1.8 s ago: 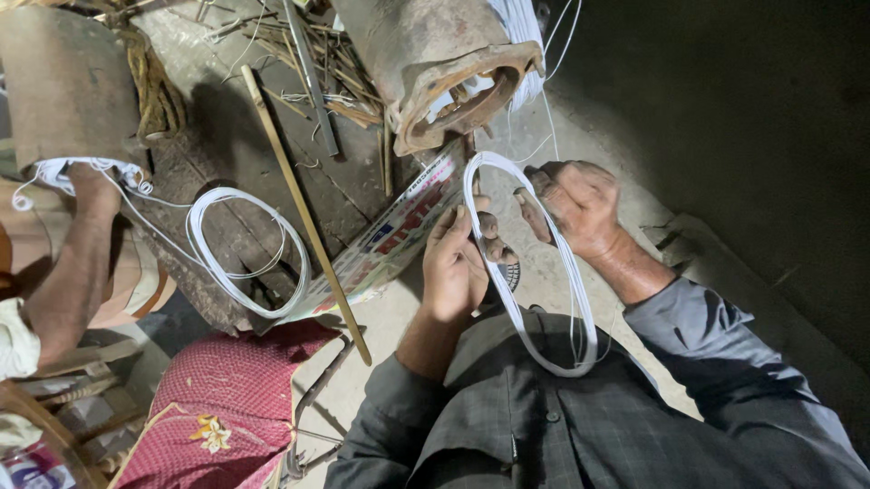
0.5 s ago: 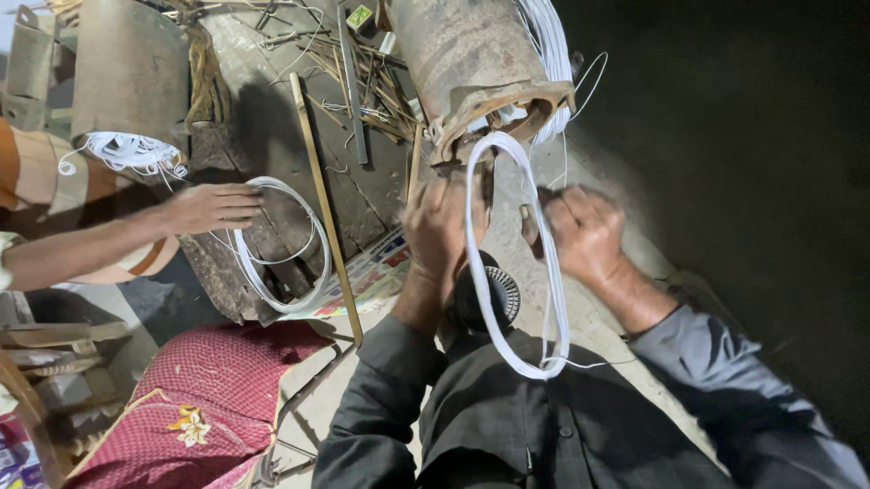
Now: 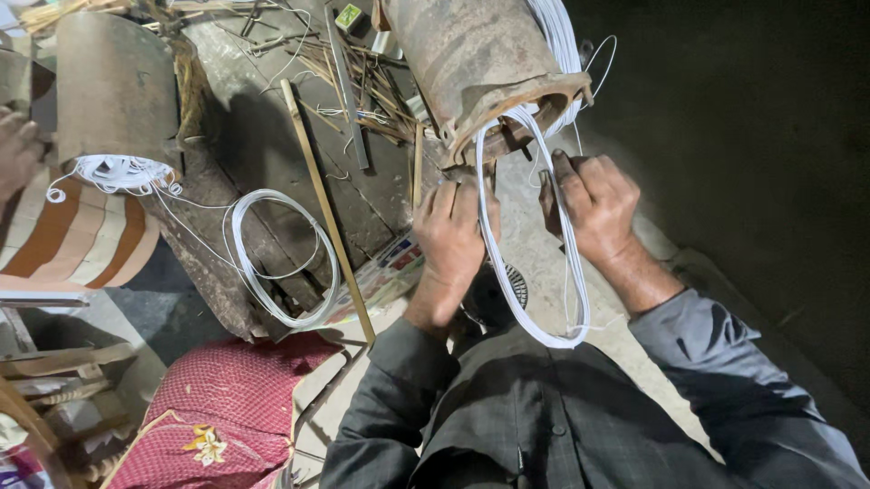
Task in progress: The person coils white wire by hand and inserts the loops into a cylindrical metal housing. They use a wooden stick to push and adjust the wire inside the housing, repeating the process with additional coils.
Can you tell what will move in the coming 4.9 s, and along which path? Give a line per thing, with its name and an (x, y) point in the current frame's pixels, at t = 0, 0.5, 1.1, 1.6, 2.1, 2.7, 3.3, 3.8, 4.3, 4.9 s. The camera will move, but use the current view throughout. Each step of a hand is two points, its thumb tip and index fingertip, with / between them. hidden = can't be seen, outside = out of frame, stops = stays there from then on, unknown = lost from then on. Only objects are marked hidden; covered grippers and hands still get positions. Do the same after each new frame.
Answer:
white wire coil: (533, 228) (538, 203) (537, 194) (543, 189) (549, 189) (565, 195) (558, 192) (550, 188) (540, 177) (535, 179)
left hand: (486, 195)/(474, 185) (494, 175)/(484, 179) (494, 171)/(478, 156) (496, 158)/(479, 141) (486, 169)/(474, 166) (499, 172)/(489, 175) (496, 166)/(494, 158) (489, 164)/(485, 154) (483, 149)/(477, 145) (500, 168)/(484, 159)
right hand: (552, 179)/(557, 157) (558, 163)/(564, 142) (564, 157)/(562, 149) (560, 150)/(568, 141) (564, 147)/(567, 138) (573, 157)/(589, 154) (566, 148)/(578, 143) (564, 144)/(567, 137) (561, 164)/(571, 147) (567, 146)/(559, 140)

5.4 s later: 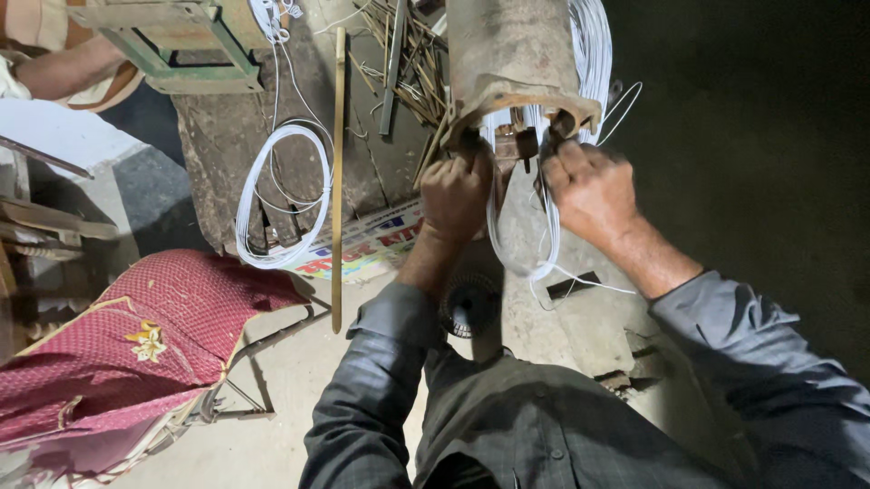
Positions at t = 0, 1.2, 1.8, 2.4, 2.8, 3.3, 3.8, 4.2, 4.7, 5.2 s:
white wire coil: (522, 190) (518, 169) (519, 161) (513, 140) (518, 137) (521, 127) (513, 126) stops
cylindrical metal housing: (514, 68) (514, 68) (514, 68) (514, 68) (514, 68) (514, 68) (501, 47) (504, 50) (512, 60) (512, 60)
left hand: (485, 164)/(484, 153) (489, 181)/(481, 155) (495, 210)/(502, 185) (489, 174)/(490, 163) (500, 183)/(506, 167) (502, 168)/(507, 148) (515, 171)/(472, 75) (510, 165)/(471, 94) (466, 185)/(443, 159) (511, 193)/(499, 178)
right hand: (556, 175)/(557, 164) (551, 185)/(556, 177) (554, 217)/(547, 201) (545, 164)/(533, 160) (554, 184)/(541, 168) (592, 182)/(581, 143) (544, 171)/(574, 65) (531, 166)/(581, 78) (546, 169)/(583, 139) (582, 180)/(581, 159)

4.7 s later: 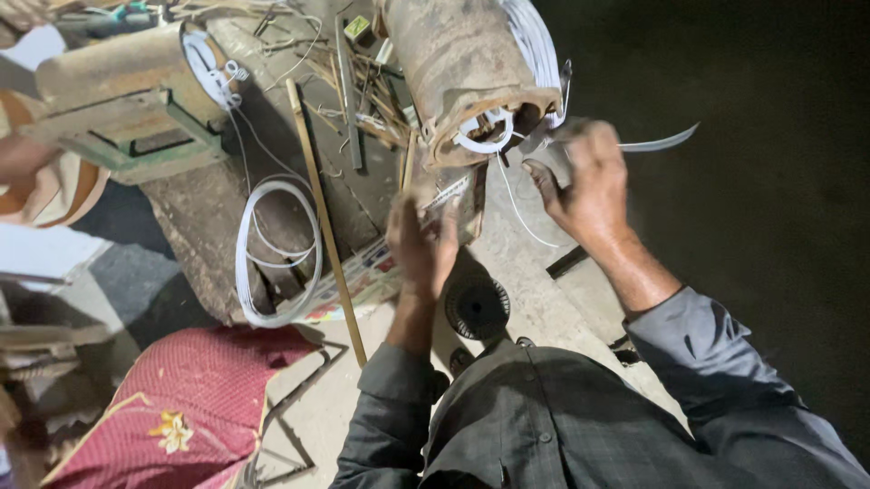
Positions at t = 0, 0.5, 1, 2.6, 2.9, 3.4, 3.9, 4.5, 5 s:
white wire coil: (484, 132) (484, 132) (484, 132) (484, 132) (484, 132) (484, 132) (484, 132) (471, 43) (467, 53)
cylindrical metal housing: (465, 75) (465, 75) (465, 75) (549, 28) (564, 20) (520, 15) (465, 8) (451, 6) (465, 10)
left hand: (452, 198)/(425, 180) (497, 195)/(482, 183) (379, 188)/(371, 181) (397, 148)/(390, 127) (364, 136)/(347, 114) (299, 114)/(293, 105) (412, 85)/(378, 25) (424, 85)/(399, 50) (429, 46)/(416, 24)
right hand: (525, 164)/(552, 129) (560, 166)/(554, 147) (531, 179)/(545, 148) outside outside unknown

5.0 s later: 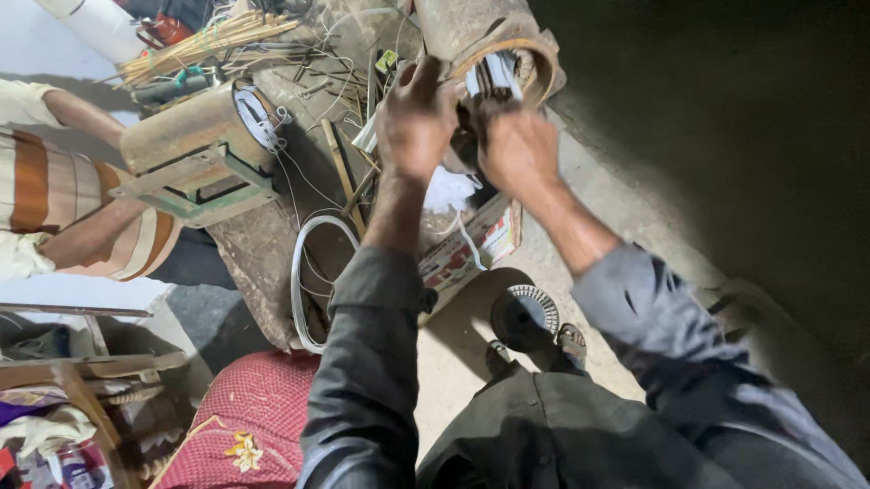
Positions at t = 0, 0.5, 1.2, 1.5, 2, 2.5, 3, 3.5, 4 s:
wooden stick: (360, 190) (363, 182) (367, 173) (375, 145) (336, 112) (498, 124) (645, 66) (678, 71) (707, 111)
left hand: (455, 80)/(440, 61) (403, 95)/(399, 92) (363, 201)/(362, 193) (355, 201)/(349, 202) (351, 181)/(357, 178) (484, 269)/(485, 263) (523, 175)/(545, 162) (535, 172)/(554, 150) (495, 140)/(456, 112)
right hand: (483, 139)/(485, 120) (490, 124)/(497, 109) (621, 242)/(624, 238) (571, 266)/(572, 250) (533, 264)/(527, 250) (551, 176)/(552, 158) (704, 12)/(659, 28) (747, 27)/(699, 44) (863, 99)/(747, 131)

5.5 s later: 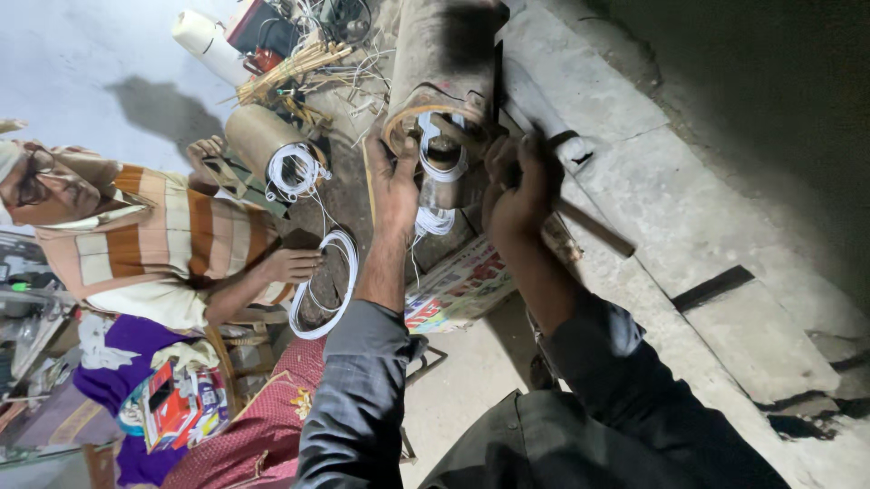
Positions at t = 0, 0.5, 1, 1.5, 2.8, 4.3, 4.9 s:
cylindrical metal housing: (446, 79) (446, 74) (446, 76) (445, 73) (447, 64) (440, 66) (406, 82)
wooden stick: (533, 186) (562, 222) (529, 182) (508, 239) (516, 232) (587, 246) (487, 237)
left hand: (410, 142)/(383, 116) (421, 152)/(383, 114) (414, 140)/(380, 121) (423, 150)/(375, 124) (423, 153)/(387, 120) (431, 145)/(385, 114) (489, 191)/(429, 133)
right hand: (528, 138)/(514, 173) (540, 177)/(523, 200) (515, 129)/(507, 156) (497, 216)/(484, 227) (495, 209)/(484, 217) (578, 224)/(547, 217) (445, 219)/(475, 207)

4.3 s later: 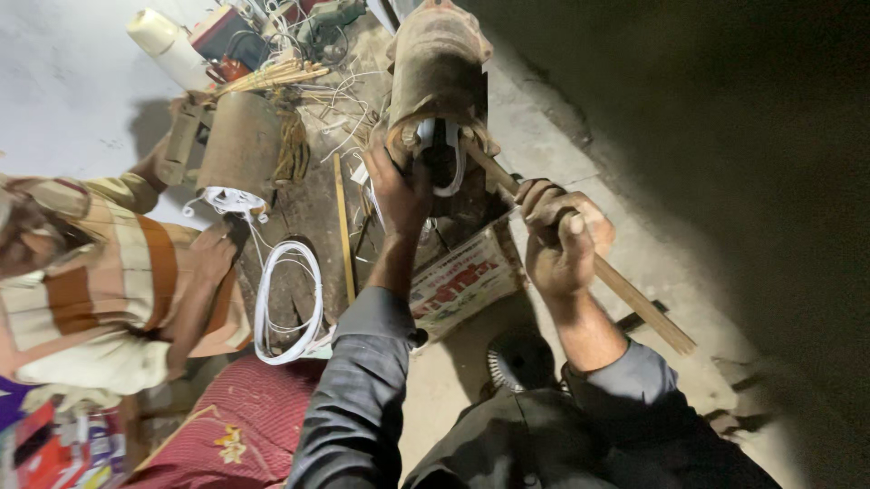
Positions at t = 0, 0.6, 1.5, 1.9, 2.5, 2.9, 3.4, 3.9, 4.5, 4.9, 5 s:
wooden stick: (578, 244) (495, 231) (469, 173) (439, 249) (464, 184) (419, 250) (456, 197) (433, 259) (463, 194) (425, 268) (428, 261)
left hand: (417, 161)/(377, 127) (473, 205)/(421, 148) (478, 192)/(455, 171) (469, 197)/(447, 173) (476, 205)/(459, 177) (471, 202)/(445, 170) (478, 197)/(454, 169) (487, 199)/(459, 166) (458, 176)/(444, 161) (480, 193)/(450, 158) (482, 194)/(456, 163)
right hand: (574, 223)/(540, 221) (461, 211)/(476, 209) (419, 133)/(450, 167) (405, 218)/(439, 243) (427, 142)/(452, 163) (391, 216)/(425, 237) (415, 159)/(448, 171) (406, 229)/(437, 244) (428, 166)/(454, 180) (393, 252)/(433, 261) (397, 245)/(434, 253)

